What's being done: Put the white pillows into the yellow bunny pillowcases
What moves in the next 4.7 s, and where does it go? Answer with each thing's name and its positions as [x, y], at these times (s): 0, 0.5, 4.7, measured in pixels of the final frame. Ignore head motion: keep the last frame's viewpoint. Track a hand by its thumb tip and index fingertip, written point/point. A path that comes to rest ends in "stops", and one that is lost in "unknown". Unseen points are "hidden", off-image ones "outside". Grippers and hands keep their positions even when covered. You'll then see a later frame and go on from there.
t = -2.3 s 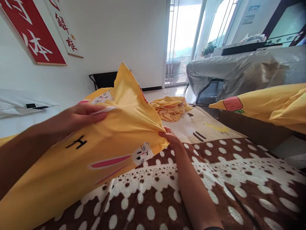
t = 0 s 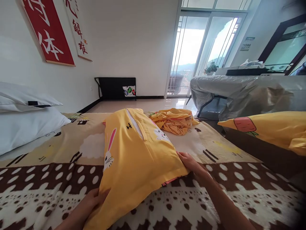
pillow in yellow bunny pillowcase: [136, 153] [137, 153] [145, 161]
left hand: [116, 188]/[120, 190] [116, 180]/[120, 178] [120, 139]/[121, 133]
right hand: [173, 151]/[173, 160] [175, 149]/[174, 155] [170, 149]/[163, 139]

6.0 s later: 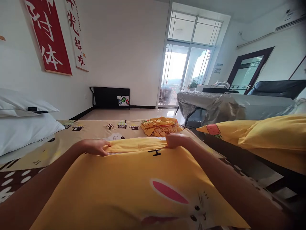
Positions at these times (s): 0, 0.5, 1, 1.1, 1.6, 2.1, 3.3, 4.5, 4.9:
pillow in yellow bunny pillowcase: [136, 179] [133, 145] [131, 133] [130, 134] [132, 137] [135, 128] [130, 137] [134, 135] [133, 136]
left hand: [109, 156]/[112, 151] [90, 110]/[90, 108] [103, 140]/[102, 143] [102, 141]/[102, 144] [106, 148]/[102, 150] [97, 116]/[93, 123] [114, 146]/[118, 148] [105, 136]/[103, 142] [108, 140]/[106, 147]
right hand: [166, 150]/[169, 146] [175, 112]/[175, 116] [159, 142]/[164, 141] [164, 142]/[165, 141] [165, 142]/[164, 142] [176, 121]/[174, 124] [131, 145]/[129, 142] [134, 139]/[128, 137] [106, 159]/[104, 160]

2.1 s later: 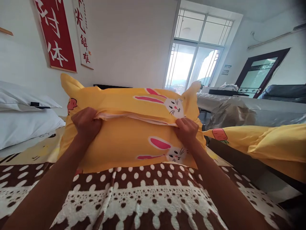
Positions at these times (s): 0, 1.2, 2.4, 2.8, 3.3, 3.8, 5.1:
pillow in yellow bunny pillowcase: [134, 129] [128, 138] [133, 136] [132, 138] [136, 136] stops
left hand: [94, 115]/[88, 122] [111, 147]/[116, 149] [102, 136]/[100, 142] [105, 140]/[102, 148] [102, 140]/[102, 147] [104, 141]/[102, 148] [108, 138]/[106, 143]
right hand: [179, 124]/[176, 127] [130, 147]/[127, 143] [132, 141]/[127, 138] [101, 161]/[99, 162] [100, 149]/[98, 151] [104, 151]/[101, 156] [120, 144]/[117, 147]

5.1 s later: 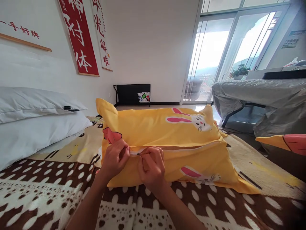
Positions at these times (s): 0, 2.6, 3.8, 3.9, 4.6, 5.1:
pillow in yellow bunny pillowcase: [165, 146] [146, 155] [138, 153] stops
right hand: [143, 157]/[140, 161] [187, 157]/[185, 163] [186, 152]/[185, 157] [187, 151]/[188, 156] [193, 149]/[191, 152] [194, 151]/[193, 151]

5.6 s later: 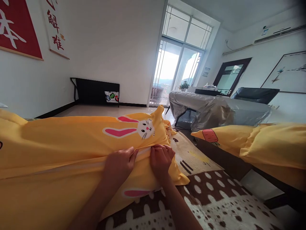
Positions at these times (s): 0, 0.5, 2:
right hand: [154, 148]/[153, 151] [154, 147]/[154, 152] [160, 148]/[162, 153]

